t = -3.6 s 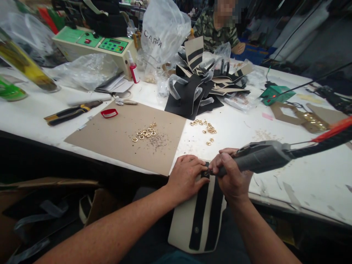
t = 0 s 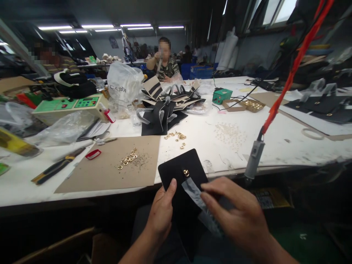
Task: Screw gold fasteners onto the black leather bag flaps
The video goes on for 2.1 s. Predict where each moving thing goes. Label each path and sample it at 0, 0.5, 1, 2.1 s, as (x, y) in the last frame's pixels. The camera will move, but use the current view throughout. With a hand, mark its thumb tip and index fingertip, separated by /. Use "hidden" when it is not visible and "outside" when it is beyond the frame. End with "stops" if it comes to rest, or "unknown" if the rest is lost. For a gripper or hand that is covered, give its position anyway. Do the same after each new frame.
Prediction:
black leather bag flap with wrapped handle: (190, 194) (190, 199) (190, 195) (191, 177)
left hand: (176, 177)/(182, 172) (171, 171)/(178, 168) (182, 180)/(187, 178) (196, 184)/(199, 185)
right hand: (203, 197)/(199, 190) (207, 174)/(207, 171) (210, 183)/(212, 170) (201, 193)/(204, 202)

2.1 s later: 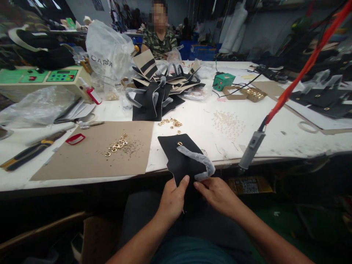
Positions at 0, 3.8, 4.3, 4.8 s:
black leather bag flap with wrapped handle: (150, 103) hidden hidden (156, 194)
right hand: (195, 184)/(196, 192) (107, 156)/(118, 157) unknown

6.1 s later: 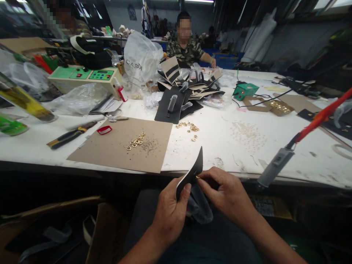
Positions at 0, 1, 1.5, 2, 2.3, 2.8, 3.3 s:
black leather bag flap with wrapped handle: (191, 187) (189, 188) (204, 209) (211, 243) (213, 227) (194, 198) (195, 198)
gold ring fastener: (197, 177) (189, 177) (203, 200) (213, 235) (211, 214) hidden hidden
left hand: (189, 185)/(192, 177) (191, 200)/(191, 179) (201, 247)/(197, 206) (193, 221)/(189, 209) (204, 223)/(204, 222) (192, 163)/(190, 156) (194, 166)/(196, 156)
right hand: (201, 181)/(198, 183) (197, 188)/(191, 182) (212, 222)/(206, 206) (228, 255)/(216, 234) (218, 226)/(210, 216) (198, 163)/(199, 165) (199, 161)/(201, 162)

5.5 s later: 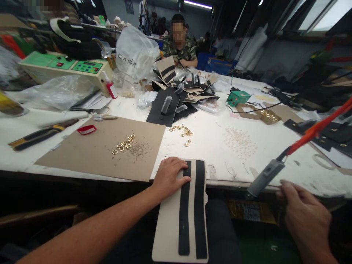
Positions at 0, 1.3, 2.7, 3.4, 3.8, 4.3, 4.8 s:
grey electric screwdriver: (266, 178) (266, 178) (216, 147) (212, 147) (209, 144) (217, 142) (259, 173)
small gold screw: hidden (187, 172) (180, 167) (187, 170) (180, 165) (187, 171) (188, 170)

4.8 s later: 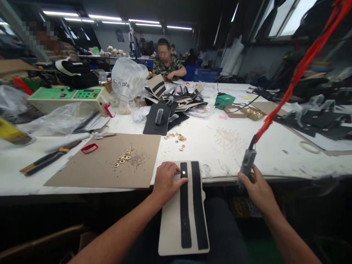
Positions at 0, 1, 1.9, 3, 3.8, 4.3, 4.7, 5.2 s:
grey electric screwdriver: (247, 166) (253, 170) stops
black leather bag flap with wrapped handle: (184, 209) (181, 204) (183, 194) (179, 197) (179, 197) (176, 198) (179, 209) (164, 197)
gold ring fastener: hidden (180, 173) (187, 174) (182, 180) (178, 185) (175, 190) (177, 182) (168, 160)
left hand: (185, 180)/(179, 175) (173, 178)/(177, 177) (179, 182)/(187, 178) (172, 189)/(182, 185) (179, 201)/(180, 189) (175, 203)/(174, 190) (168, 191)/(174, 187) (144, 253)/(168, 227)

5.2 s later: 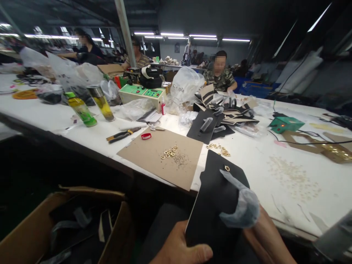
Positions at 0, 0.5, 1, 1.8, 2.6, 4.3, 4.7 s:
black leather bag flap with wrapped handle: (217, 204) (181, 204) (170, 205) (161, 207) (261, 250) outside outside
gold ring fastener: (227, 169) (196, 182) (189, 195) hidden hidden hidden hidden
gold ring fastener: hidden hidden hidden (186, 168) (282, 255) (288, 252) outside
left hand: (216, 253)/(223, 238) (164, 207)/(171, 204) (145, 210)/(148, 199) (141, 202)/(136, 189) (276, 261)/(254, 235) outside (248, 260)/(216, 213)
right hand: (240, 189)/(233, 182) (204, 211)/(213, 223) (170, 158)/(170, 158) (187, 167)/(188, 173) (292, 262)/outside outside outside

